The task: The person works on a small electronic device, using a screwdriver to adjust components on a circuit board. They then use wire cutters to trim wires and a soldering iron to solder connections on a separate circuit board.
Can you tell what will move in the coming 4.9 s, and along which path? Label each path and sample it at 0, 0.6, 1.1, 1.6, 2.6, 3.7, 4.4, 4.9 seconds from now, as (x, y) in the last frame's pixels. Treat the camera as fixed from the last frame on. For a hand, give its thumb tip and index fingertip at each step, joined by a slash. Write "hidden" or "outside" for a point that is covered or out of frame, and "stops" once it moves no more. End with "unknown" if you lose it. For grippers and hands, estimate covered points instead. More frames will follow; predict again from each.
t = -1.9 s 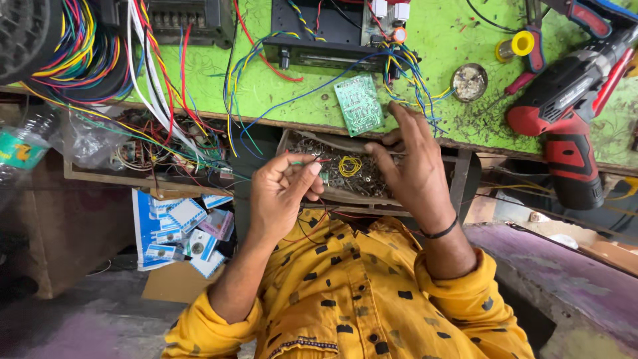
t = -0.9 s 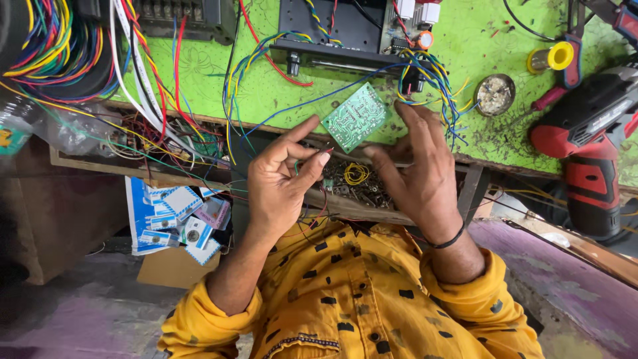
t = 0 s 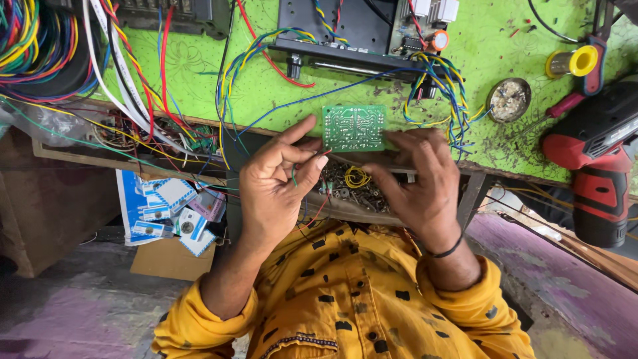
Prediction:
thin red and black lead wires: (324, 186) (325, 190) (322, 184) (306, 185) (307, 179) (321, 187) stops
yellow solder spool: (573, 63) (573, 63) (573, 63) (573, 63) (573, 63) (588, 54) (474, 134) (478, 138)
yellow soldering iron: hidden hidden hidden hidden hidden (612, 68) (540, 121) (628, 208)
left hand: (321, 163)/(313, 159) (328, 164)/(321, 162) (330, 147)/(326, 145) (302, 134)/(292, 137) (296, 131)/(287, 133) (327, 133)/(320, 133) (323, 136)/(317, 136) (321, 134)/(315, 135)
right hand: (365, 167)/(391, 128) (353, 170)/(387, 108) (542, 248)/(594, 242) outside outside (584, 73)/(597, 60) (468, 141)/(480, 126) (580, 221)/(610, 212)

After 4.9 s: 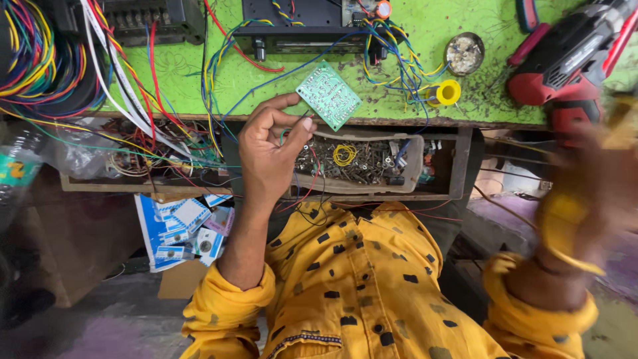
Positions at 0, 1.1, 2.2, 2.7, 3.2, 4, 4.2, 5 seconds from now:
yellow soldering iron: (608, 135) (558, 195) (558, 192) (560, 191) (557, 190) (558, 189) (582, 160) (579, 196)
right hand: (566, 158)/(593, 143) (595, 203)/(584, 197) (589, 199)/(580, 195) (590, 202)/(584, 197) (587, 198)/(581, 195) (598, 201)/(590, 197) (610, 175)/(598, 164) outside/(610, 194)

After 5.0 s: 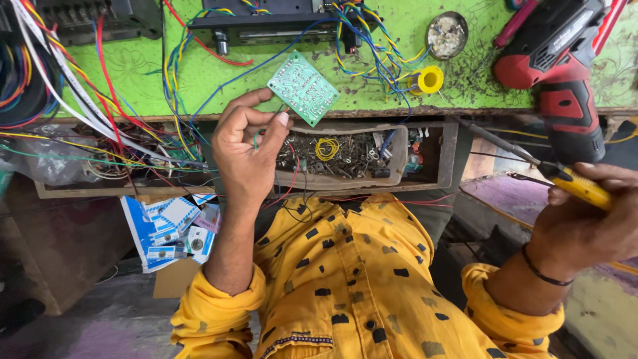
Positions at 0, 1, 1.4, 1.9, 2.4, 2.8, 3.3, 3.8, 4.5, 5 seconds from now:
thin red and black lead wires: (296, 168) (292, 167) (292, 167) (292, 168) (292, 167) (292, 168) (291, 166) (277, 165) (286, 164) (290, 167)
yellow soldering iron: (568, 179) (537, 165) (539, 164) (535, 163) (534, 163) (556, 170) (503, 157) (593, 133) outside hidden
blue soldering iron: hidden hidden hidden hidden hidden hidden hidden outside outside (632, 162)
left hand: (282, 117)/(275, 122) (274, 117)/(266, 124) (275, 117)/(266, 124) (275, 117)/(267, 123) (275, 116)/(268, 121) (275, 116)/(267, 122) (270, 117)/(262, 123) (254, 115)/(245, 125) (264, 114)/(256, 120) (270, 115)/(262, 122)
right hand: (631, 183)/(599, 176) (596, 169)/(572, 171) (598, 167)/(573, 169) (588, 162)/(570, 165) (566, 147)/(560, 174) (627, 170)/(597, 170) (554, 164)/(520, 160) outside outside outside

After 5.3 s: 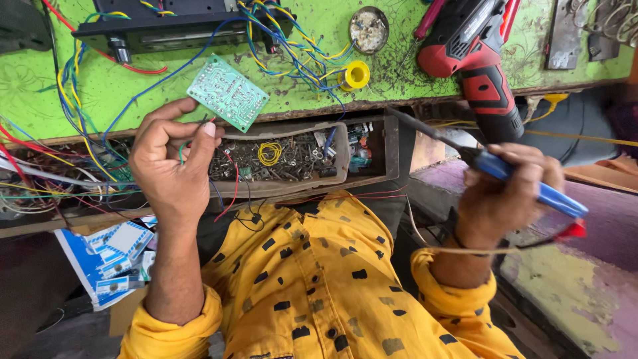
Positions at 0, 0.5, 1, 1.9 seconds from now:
blue soldering iron: (490, 165) (476, 147) (476, 146) (484, 147)
left hand: (209, 124)/(200, 134) (212, 125)/(204, 134) (213, 126)/(204, 132) (225, 128)/(216, 130)
right hand: (527, 163)/(514, 160) (516, 150)/(498, 146) (518, 149)/(500, 144) (520, 155)/(509, 150)

